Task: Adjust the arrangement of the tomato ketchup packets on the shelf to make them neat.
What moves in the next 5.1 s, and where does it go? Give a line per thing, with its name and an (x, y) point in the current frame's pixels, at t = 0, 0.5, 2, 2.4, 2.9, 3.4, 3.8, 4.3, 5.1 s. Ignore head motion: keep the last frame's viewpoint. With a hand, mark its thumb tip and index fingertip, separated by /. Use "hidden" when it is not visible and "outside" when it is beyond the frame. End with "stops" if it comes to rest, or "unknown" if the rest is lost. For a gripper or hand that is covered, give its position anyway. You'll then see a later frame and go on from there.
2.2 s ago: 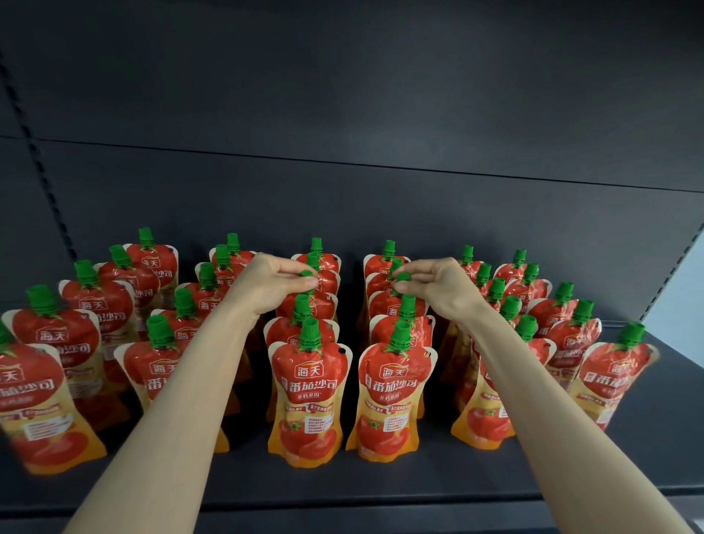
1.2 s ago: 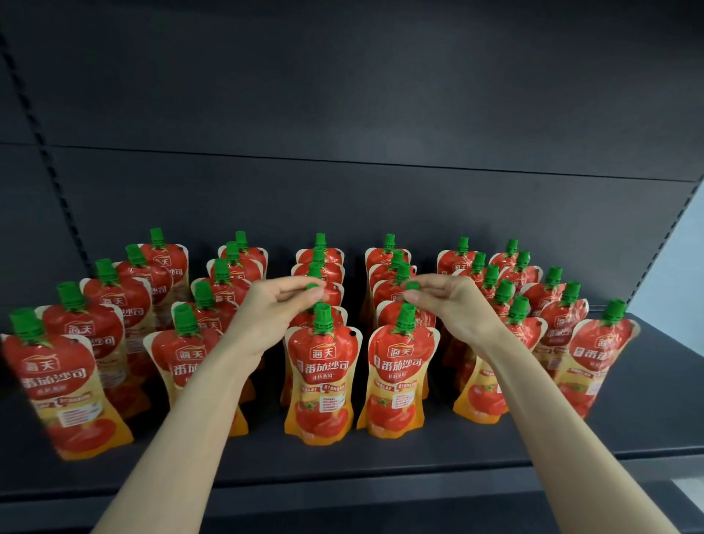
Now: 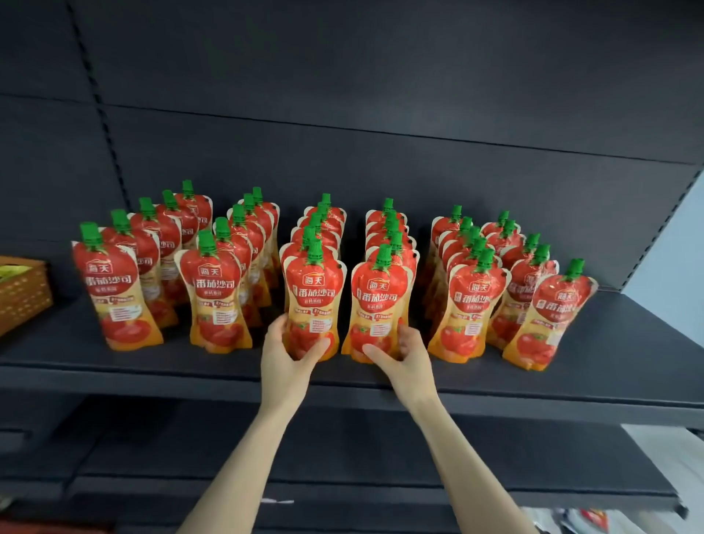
red ketchup pouch with green cap: (376, 308) (392, 314) stops
left hand: (330, 336)/(295, 310) (311, 340)/(293, 325) (318, 349)/(290, 322) (317, 350)/(289, 321) (316, 350)/(289, 322) (317, 348)/(289, 322) (317, 351)/(285, 318) (259, 376)/(249, 354) (147, 326)/(81, 298)
right hand: (363, 345)/(386, 323) (391, 347)/(400, 337) (378, 350)/(401, 331) (380, 350)/(400, 331) (379, 349)/(400, 330) (380, 349)/(401, 330) (379, 353)/(403, 329) (381, 373)/(387, 360) (182, 330)/(249, 305)

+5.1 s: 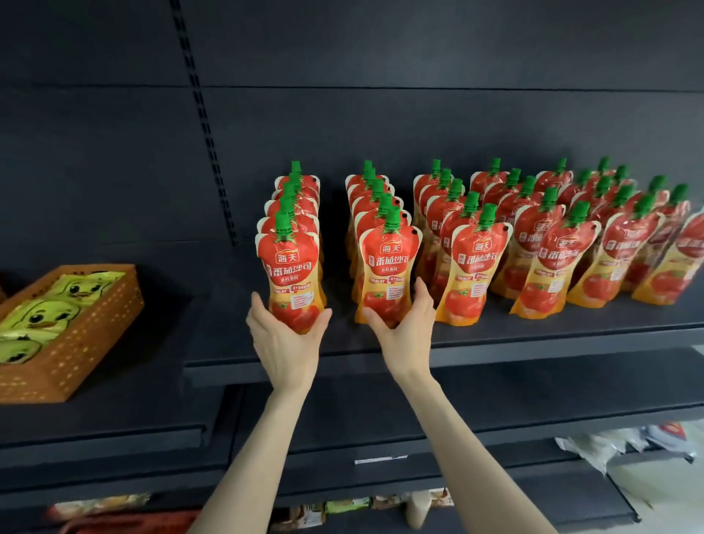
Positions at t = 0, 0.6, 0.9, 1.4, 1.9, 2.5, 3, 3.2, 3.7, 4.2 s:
left hand: (331, 309)/(257, 290) (316, 308)/(270, 294) (316, 311)/(270, 294) (315, 328)/(269, 306) (479, 344)/(476, 328) outside (634, 140)/(615, 134) (595, 147)/(568, 140) (571, 164)/(565, 170) (573, 164)/(565, 170)
right hand: (364, 308)/(417, 277) (363, 304)/(407, 281) (364, 305)/(408, 281) (375, 313)/(415, 289) (563, 332)/(557, 322) outside (678, 148)/(668, 143) (633, 155)/(623, 147) (615, 163)/(611, 160) (620, 162)/(612, 158)

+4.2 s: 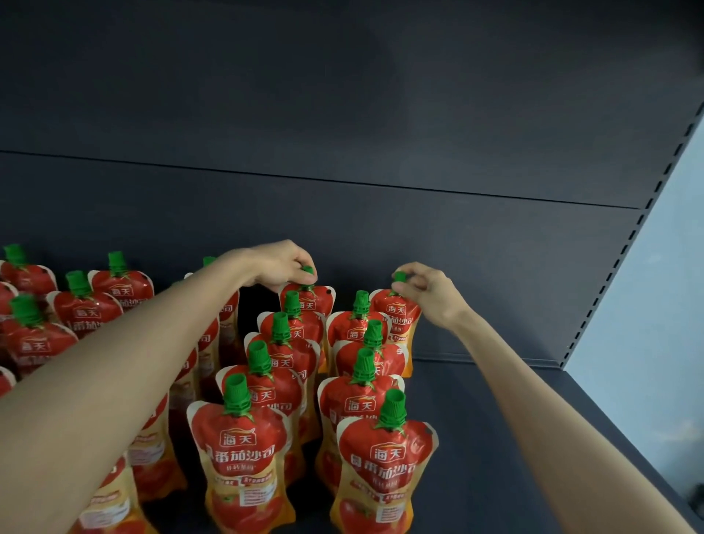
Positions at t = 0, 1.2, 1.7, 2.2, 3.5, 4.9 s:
red ketchup pouch with green cap: (357, 328) (380, 327) (394, 329) (393, 328) (381, 348) (381, 348)
red ketchup pouch with green cap: (372, 357) (372, 357) (372, 357) (372, 357) (367, 355) (397, 359)
left hand: (316, 279)/(315, 284) (307, 297)/(311, 301) (313, 297)/(315, 303) (310, 296)/(311, 301) (282, 324)/(291, 316) (293, 326)/(296, 311)
right hand: (393, 281)/(394, 274) (380, 304)/(373, 299) (391, 302)/(385, 297) (391, 302)/(385, 295) (366, 335)/(359, 323) (394, 327)/(389, 308)

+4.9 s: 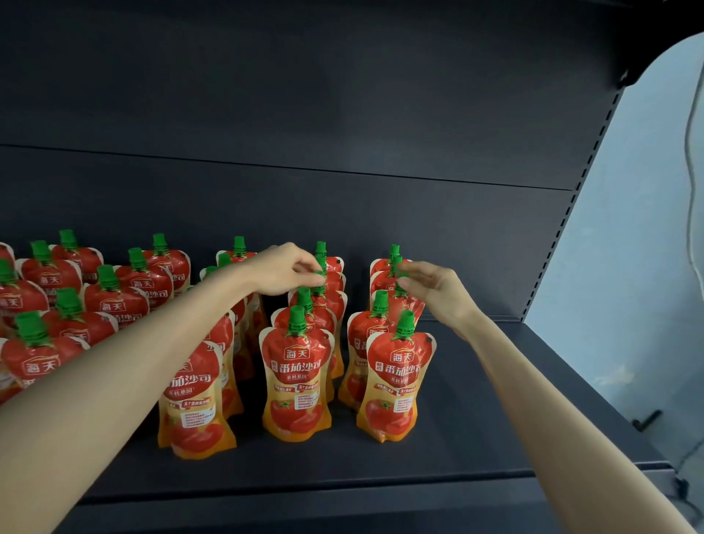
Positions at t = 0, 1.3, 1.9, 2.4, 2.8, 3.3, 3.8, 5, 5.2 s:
red ketchup pouch with green cap: (297, 382) (297, 382) (297, 382) (297, 382) (297, 382) (306, 387) (310, 387) (309, 389) (309, 394)
red ketchup pouch with green cap: (394, 384) (394, 384) (394, 384) (394, 384) (394, 384) (408, 391) stops
red ketchup pouch with green cap: (308, 319) (320, 323) (320, 325) (321, 325) (327, 330) stops
red ketchup pouch with green cap: (371, 330) (407, 321) (407, 321) (407, 322) (406, 328) stops
left hand: (326, 279)/(323, 271) (326, 299)/(332, 300) (325, 298)/(330, 302) (324, 296)/(332, 303) (313, 269)/(315, 269) (326, 323)/(326, 309) (328, 345)/(322, 313) (326, 346)/(314, 308) (326, 330)/(311, 296)
right hand: (400, 277)/(394, 266) (410, 299)/(400, 291) (410, 299)/(400, 291) (409, 300)/(400, 290) (431, 295)/(424, 287) (413, 345)/(406, 333) (403, 372)/(411, 338) (404, 368)/(412, 334) (414, 339)/(421, 313)

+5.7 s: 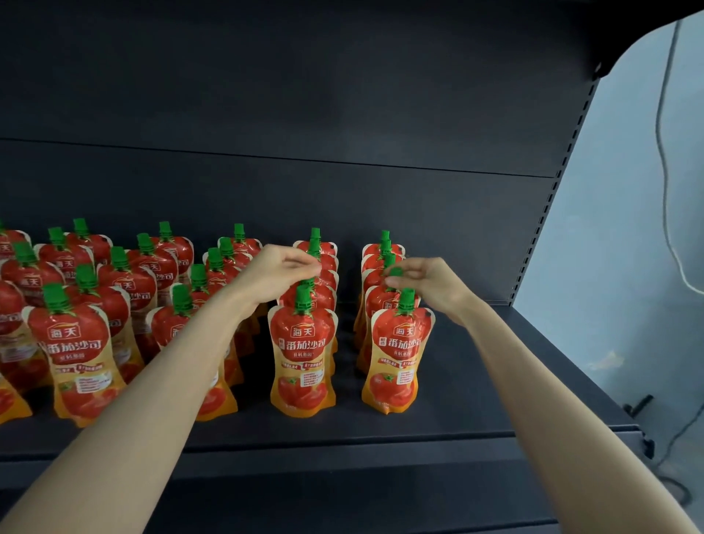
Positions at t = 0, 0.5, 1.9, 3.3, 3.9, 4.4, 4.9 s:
left hand: (323, 266)/(324, 260) (322, 266)/(326, 264) (323, 229)/(311, 217) (324, 218)/(326, 218) (330, 328)/(261, 285) (327, 386)/(273, 355) (323, 385)/(279, 359)
right hand: (388, 277)/(385, 271) (392, 277)/(385, 271) (388, 241)/(392, 229) (393, 230)/(392, 225) (403, 332)/(430, 292) (364, 388)/(416, 357) (372, 388)/(413, 359)

